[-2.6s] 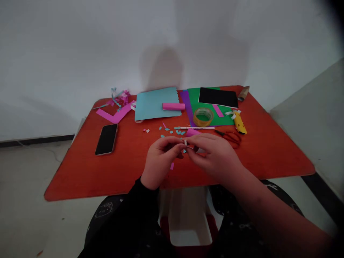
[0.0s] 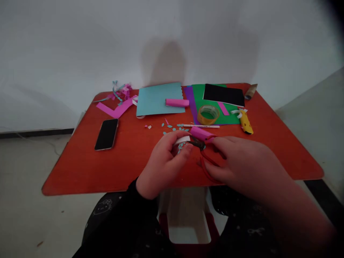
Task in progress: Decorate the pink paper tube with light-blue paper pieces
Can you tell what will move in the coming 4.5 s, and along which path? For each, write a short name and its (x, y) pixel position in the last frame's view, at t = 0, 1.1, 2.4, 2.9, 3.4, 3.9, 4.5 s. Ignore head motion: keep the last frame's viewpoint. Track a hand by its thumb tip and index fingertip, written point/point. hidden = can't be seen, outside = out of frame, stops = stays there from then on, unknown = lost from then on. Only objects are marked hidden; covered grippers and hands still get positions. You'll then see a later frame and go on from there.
red-handled scissors: (206, 148) (206, 149) (205, 150) (226, 136) (236, 139) (242, 141) (260, 145)
white paper strip: (183, 140) (184, 141) (183, 143) (185, 140) (186, 143) (186, 145) (191, 143)
left hand: (191, 146)/(193, 136) (191, 148)/(192, 137) (192, 146)/(188, 143) (185, 138)/(187, 143) (185, 137)/(189, 145) (187, 138)/(193, 144) (195, 141)/(193, 141)
right hand: (206, 158)/(210, 150) (206, 161)/(217, 158) (208, 159)/(219, 159) (224, 141)/(232, 146) (234, 142)/(242, 145) (208, 141)/(203, 139) (189, 146)/(192, 147)

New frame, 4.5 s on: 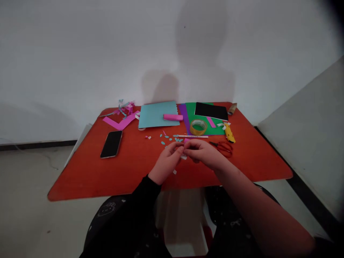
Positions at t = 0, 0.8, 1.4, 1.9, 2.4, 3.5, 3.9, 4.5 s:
white paper strip: (183, 149) (183, 154) (185, 142) (187, 142) (194, 136) (187, 156) (188, 160) (194, 167)
curled white paper strip: hidden (182, 169) (172, 158) (170, 160) (158, 168) (176, 144) stops
left hand: (186, 147)/(186, 148) (186, 173)/(188, 159) (170, 168)/(175, 141) (173, 167)/(179, 159) (165, 160)/(169, 154) (186, 158)/(184, 157) (185, 164)/(184, 161) (188, 169)/(188, 169)
right hand: (182, 151)/(185, 153) (187, 148)/(189, 151) (193, 139)/(195, 141) (197, 135)/(200, 137) (208, 129)/(210, 130) (193, 154)/(188, 147) (196, 157)/(191, 150) (203, 168)/(196, 159)

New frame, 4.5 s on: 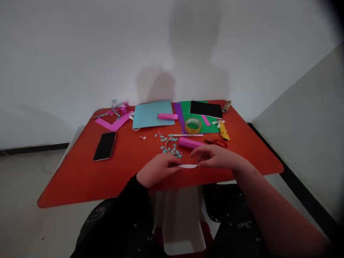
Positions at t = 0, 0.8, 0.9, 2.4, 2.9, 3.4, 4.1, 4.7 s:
red-handled scissors: (216, 143) (216, 143) (216, 143) (217, 143) (213, 141) (191, 149) (183, 153) (177, 157)
white paper strip: (188, 166) (192, 160) (192, 160) (183, 139) (172, 139) (173, 140) (163, 132) (160, 127)
left hand: (182, 168)/(183, 168) (178, 158)/(177, 159) (178, 158)/(174, 159) (172, 145)/(166, 145) (162, 145)/(160, 145) (163, 138)/(163, 140) (164, 141)/(160, 138) (163, 138)/(165, 148)
right hand: (197, 166)/(190, 158) (203, 162)/(198, 161) (205, 162)/(199, 160) (216, 145)/(221, 147) (205, 149)/(210, 149) (183, 155)/(187, 156) (176, 159)/(182, 160) (173, 162)/(179, 167)

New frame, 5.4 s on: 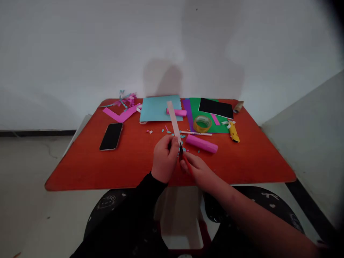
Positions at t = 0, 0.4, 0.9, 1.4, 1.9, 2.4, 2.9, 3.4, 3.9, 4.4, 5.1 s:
red-handled scissors: (184, 158) (183, 158) (183, 157) (183, 157) (184, 157) (185, 157) (185, 157) (185, 160) (197, 155) (204, 148) (207, 147)
white paper strip: (174, 122) (174, 122) (174, 121) (173, 121) (174, 122) (176, 124) (175, 124) (176, 123) (170, 123) (181, 128) (179, 128)
left hand: (176, 139)/(178, 147) (176, 139)/(177, 147) (176, 139)/(177, 148) (175, 138)/(176, 147) (178, 139)/(178, 149) (179, 141)/(180, 149) (179, 141)/(180, 150) (175, 138)/(177, 147) (174, 137)/(176, 146) (183, 142)/(183, 150) (181, 140)/(181, 145)
right hand: (177, 162)/(184, 168) (177, 163)/(183, 168) (177, 161)/(182, 167) (177, 161)/(183, 168) (176, 159)/(182, 169) (177, 158)/(180, 166) (177, 158)/(183, 168) (176, 164)/(180, 167) (184, 158)/(188, 160) (186, 151)/(191, 152) (191, 155)/(190, 143)

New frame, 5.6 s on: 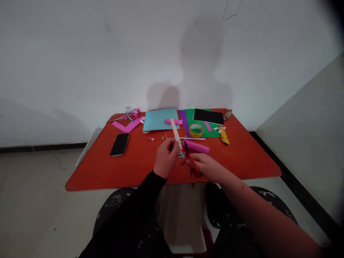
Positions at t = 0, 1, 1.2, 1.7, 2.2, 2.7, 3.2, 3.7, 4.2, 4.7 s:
red-handled scissors: (190, 157) (199, 144) (197, 146) (199, 142) (183, 156) (182, 153) (183, 152) (184, 151) stops
left hand: (178, 142)/(178, 147) (181, 143)/(177, 145) (180, 143)/(176, 144) (177, 141)/(172, 141) (175, 140)/(172, 138) (177, 142)/(174, 139) (178, 142)/(175, 139) (181, 143)/(177, 139) (181, 144)/(178, 139) (184, 147)/(180, 140)
right hand: (184, 159)/(183, 165) (184, 146)/(192, 146) (183, 147)/(191, 146) (189, 147)/(193, 148) (180, 159)/(185, 167) (176, 154)/(182, 165) (177, 152)/(182, 163) stops

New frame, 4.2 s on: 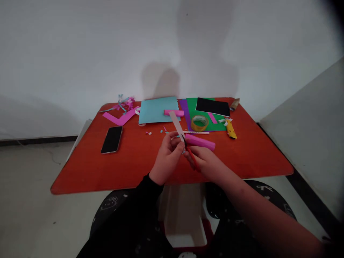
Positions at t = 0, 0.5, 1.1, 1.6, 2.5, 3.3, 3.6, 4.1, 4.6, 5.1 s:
red-handled scissors: (189, 150) (190, 151) (192, 155) (194, 157) hidden (188, 149) (188, 150) (189, 148) stops
white paper strip: (177, 126) (182, 130) (174, 133) (184, 131) (185, 132) (182, 131) (180, 131) (182, 132) stops
left hand: (185, 142)/(180, 135) (189, 146)/(183, 136) (186, 146)/(183, 139) (183, 146)/(180, 135) (186, 149)/(180, 133) (187, 149)/(181, 134) (186, 148)/(181, 134) (187, 148)/(182, 134) stops
right hand: (182, 151)/(188, 162) (183, 152)/(188, 162) (183, 156)/(190, 163) (188, 162)/(188, 165) unknown

